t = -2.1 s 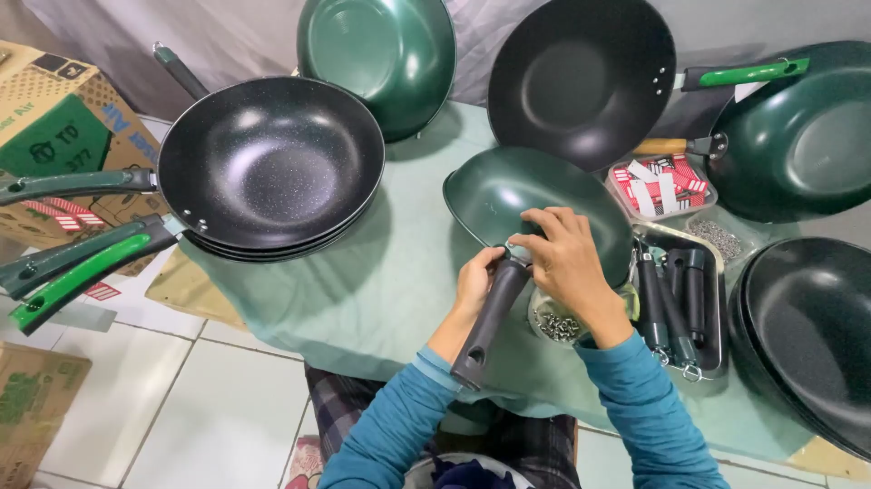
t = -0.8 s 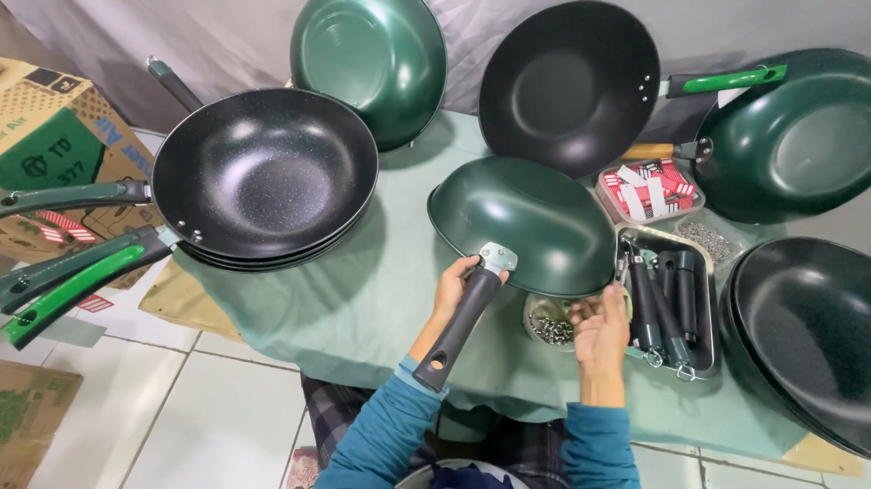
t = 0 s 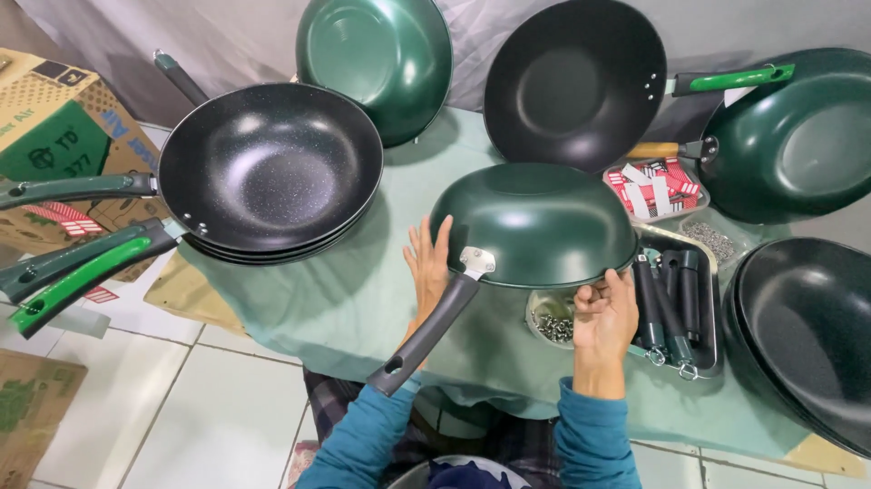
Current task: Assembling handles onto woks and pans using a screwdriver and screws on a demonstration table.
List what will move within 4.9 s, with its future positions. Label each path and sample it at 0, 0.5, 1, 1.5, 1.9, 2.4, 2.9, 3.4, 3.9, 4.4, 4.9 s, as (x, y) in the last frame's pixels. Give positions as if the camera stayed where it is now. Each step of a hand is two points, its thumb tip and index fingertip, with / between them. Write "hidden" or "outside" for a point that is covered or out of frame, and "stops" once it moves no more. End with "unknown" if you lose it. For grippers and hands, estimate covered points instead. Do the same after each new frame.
green wok with speckled black interior and dark green handle: (533, 224) (539, 220) (537, 204) (508, 186) (524, 195) (525, 238) (512, 260) (509, 258) stops
round clear plastic cup of screws: (553, 318) (562, 313) (570, 270) (590, 225) (599, 211) stops
left hand: (474, 267)/(447, 217) (455, 256)/(462, 205) (439, 231)/(441, 187) (413, 223)/(415, 202) (422, 223)/(416, 189) (437, 255)/(430, 241) (424, 261)/(417, 251) (423, 251)/(416, 243) (433, 245)/(415, 238) (450, 264)/(451, 238) (585, 362)/(594, 337)
right hand: (612, 272)/(615, 259) (586, 290)/(595, 271) (600, 273)/(601, 264) (607, 241)/(627, 226) (581, 245)/(595, 228) (610, 269)/(607, 258) (609, 287)/(615, 268) (607, 284)/(614, 266) (606, 278)/(611, 265) (622, 310)/(619, 302) (592, 357)/(593, 334)

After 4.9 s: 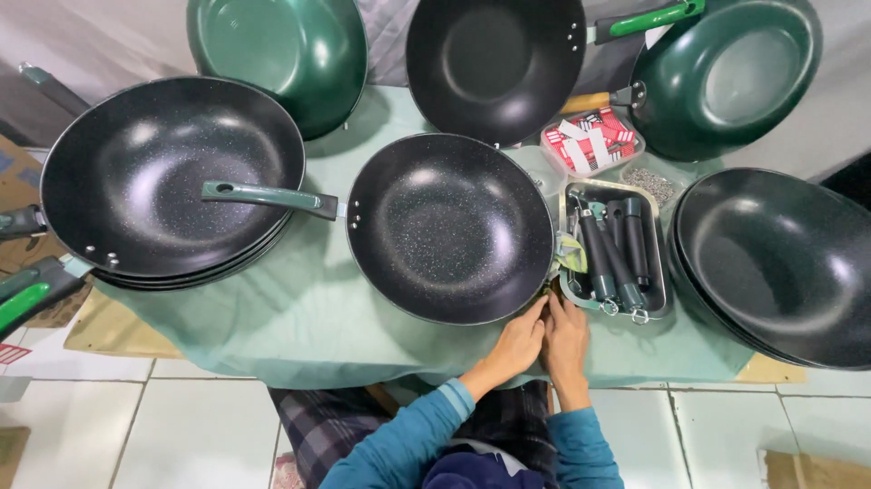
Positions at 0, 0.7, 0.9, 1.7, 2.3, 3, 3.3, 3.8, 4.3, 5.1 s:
green wok with speckled black interior and dark green handle: (450, 228) (450, 228) (450, 228) (450, 228) (457, 224) (462, 189) (466, 184) (477, 178) (482, 176) (484, 173)
screwdriver with amber handle: (550, 289) (573, 348) (589, 357) (460, 223) (461, 232) (468, 221) (447, 224) (458, 205) (459, 192) (456, 188)
left hand: (540, 321)/(547, 294) (582, 355)/(556, 323) (612, 372)/(598, 361) (345, 229)/(323, 217) (361, 226)/(350, 223) (362, 236)/(367, 247) (363, 231)/(368, 246) (371, 189)/(377, 204) (379, 184)/(385, 191) (372, 173)/(378, 187)
right hand: (550, 313)/(549, 292) (586, 381)/(587, 369) (627, 402)/(626, 392) (495, 246)/(494, 228) (497, 251)/(496, 235) (504, 236)/(501, 222) (487, 236)/(485, 221) (500, 220)/(498, 203) (499, 209)/(501, 192) (498, 204)/(506, 185)

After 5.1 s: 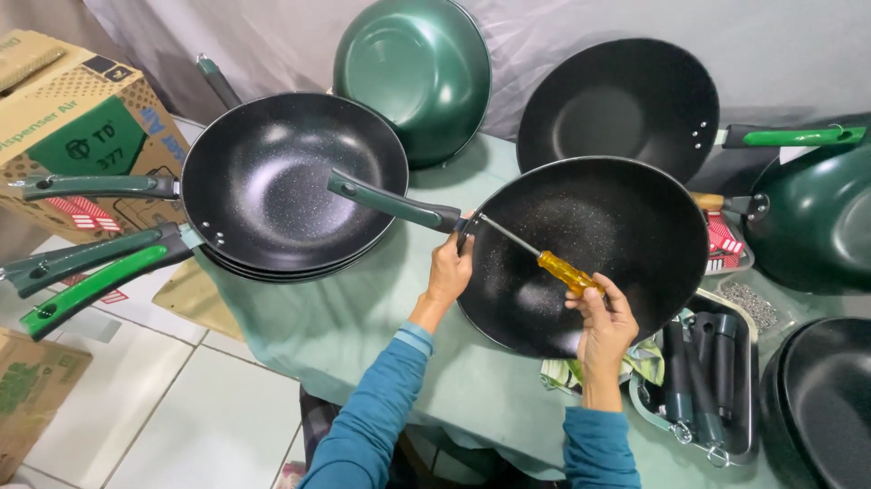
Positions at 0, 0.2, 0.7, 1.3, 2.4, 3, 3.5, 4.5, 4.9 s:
screwdriver with amber handle: (546, 259) (542, 259) (547, 260) (546, 264) (562, 253) (564, 260) (557, 261) stops
left hand: (474, 230)/(476, 244) (469, 230)/(470, 246) (467, 239)/(473, 219) (471, 239)/(473, 255) (489, 233)/(492, 241) (494, 227)/(501, 234) (486, 239)/(499, 225) (484, 237)/(495, 226) (482, 240)/(495, 234)
right hand: (589, 290)/(601, 273) (583, 294)/(598, 272) (601, 292)/(607, 271) (596, 300)/(609, 275) (618, 287)/(627, 268) (616, 299)/(620, 283) (606, 303)/(615, 285) (617, 297)/(618, 282) (615, 297)/(615, 284)

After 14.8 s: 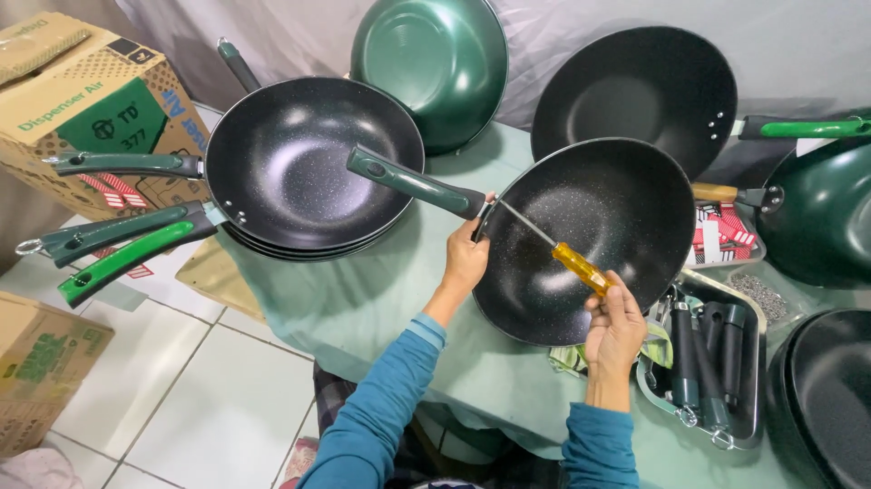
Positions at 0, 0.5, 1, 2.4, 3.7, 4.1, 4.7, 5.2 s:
screwdriver with amber handle: (559, 251) (559, 252) (557, 261) (551, 262) stops
left hand: (489, 230)/(499, 215) (490, 230)/(501, 216) (485, 229)/(496, 212) (482, 232)/(496, 209) (485, 231)/(494, 203) stops
right hand: (613, 289)/(614, 274) (624, 283)/(601, 288) (613, 297)/(601, 291) (607, 298)/(595, 290) stops

